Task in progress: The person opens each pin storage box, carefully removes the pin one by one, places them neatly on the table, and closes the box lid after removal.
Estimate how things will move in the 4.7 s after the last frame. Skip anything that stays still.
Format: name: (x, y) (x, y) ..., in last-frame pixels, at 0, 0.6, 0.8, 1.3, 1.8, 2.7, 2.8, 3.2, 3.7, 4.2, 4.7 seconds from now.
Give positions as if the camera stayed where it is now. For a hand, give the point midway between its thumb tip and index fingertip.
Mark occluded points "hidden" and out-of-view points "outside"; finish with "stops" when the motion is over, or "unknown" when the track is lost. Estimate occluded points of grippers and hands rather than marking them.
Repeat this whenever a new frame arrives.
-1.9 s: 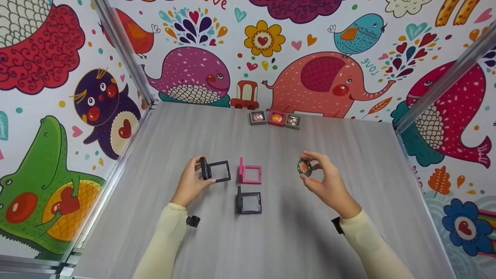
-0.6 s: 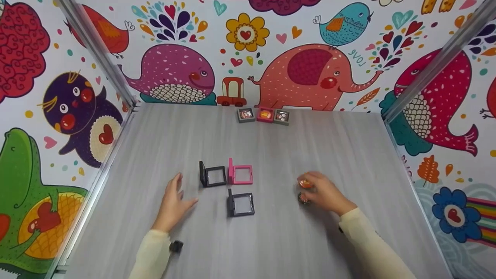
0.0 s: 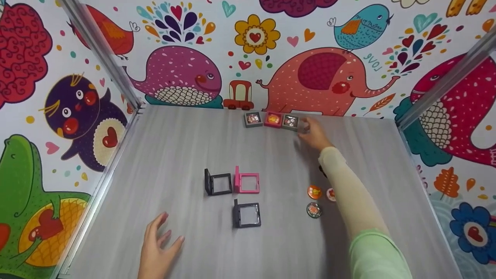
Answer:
pale green pin box: (291, 122) (289, 124) (293, 130) (304, 205) (280, 227) (273, 235) (273, 236) (275, 239) (272, 233) (275, 231) (267, 229)
dark pin with white motif: (291, 121) (290, 123) (293, 129) (304, 205) (280, 226) (273, 236) (273, 238) (274, 239) (273, 235) (278, 231) (270, 229)
left hand: (174, 229) (172, 230) (177, 228) (199, 221) (252, 222) (282, 239) (283, 240) (286, 242) (275, 237) (264, 227) (259, 227)
right hand: (299, 131) (291, 129) (294, 135) (303, 206) (284, 228) (277, 227) (277, 228) (279, 232) (278, 226) (282, 224) (268, 232)

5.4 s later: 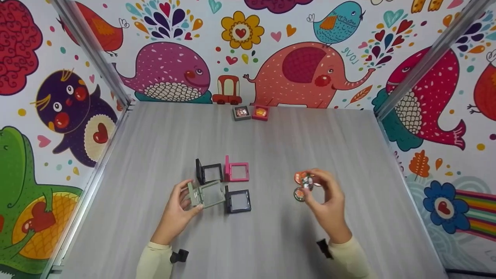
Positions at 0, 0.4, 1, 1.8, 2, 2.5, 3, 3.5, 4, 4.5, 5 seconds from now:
pink pin box: (260, 113) (260, 113) (260, 113) (259, 110) (259, 110) (260, 119) (285, 173) (263, 196) (259, 200) (264, 207) (265, 209)
dark pin with white motif: (308, 182) (328, 178) (318, 197) stops
orange pin with yellow motif: (260, 112) (260, 112) (260, 112) (259, 108) (258, 109) (259, 118) (284, 171) (262, 196) (258, 200) (264, 208) (266, 211)
left hand: (198, 196) (201, 200) (191, 216) (193, 223) (193, 224) (192, 222) (188, 212) (245, 202) (262, 204) (272, 211) (273, 214)
right hand: (306, 184) (325, 180) (313, 198) (267, 120) (262, 117) (264, 125) (290, 177) (269, 198) (272, 194) (271, 199) (271, 204)

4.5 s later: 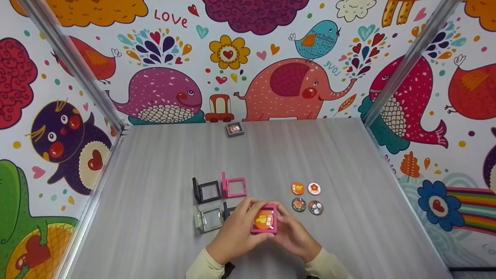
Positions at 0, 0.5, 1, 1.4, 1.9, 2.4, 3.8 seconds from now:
pink pin box: (263, 219) (264, 221) (266, 221) (266, 219) (269, 214) (270, 214) (267, 184)
orange pin with yellow motif: (263, 220) (265, 222) (265, 222) (266, 220) (271, 214) (274, 215) hidden
left hand: (272, 223) (273, 226) (274, 227) (274, 222) (262, 216) (264, 217) unknown

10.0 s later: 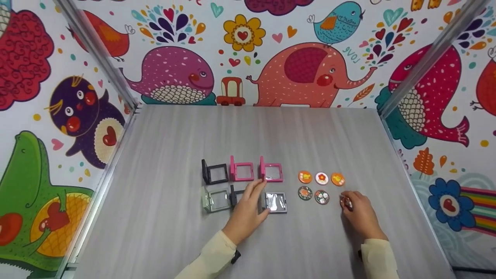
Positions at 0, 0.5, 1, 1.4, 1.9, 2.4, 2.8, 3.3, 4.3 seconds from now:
left hand: (266, 197) (204, 202) (211, 204) (214, 201) (208, 202) (230, 208) stops
right hand: (342, 204) (294, 205) (260, 217) (260, 220) (261, 218) (263, 216) (262, 218) (267, 216) (277, 222)

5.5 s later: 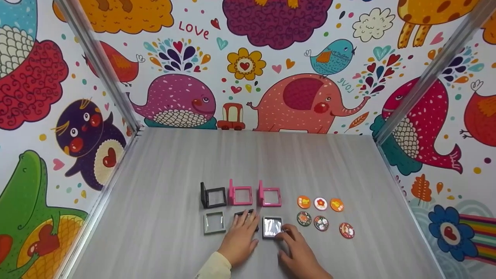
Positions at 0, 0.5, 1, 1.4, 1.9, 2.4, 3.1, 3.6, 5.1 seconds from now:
left hand: (258, 232) (258, 232) (263, 237) (263, 238) (264, 237) (264, 235) (200, 191) (207, 193) (224, 202)
right hand: (276, 250) (276, 248) (262, 208) (260, 207) (272, 211) (274, 211) (273, 212) (273, 212) (261, 200)

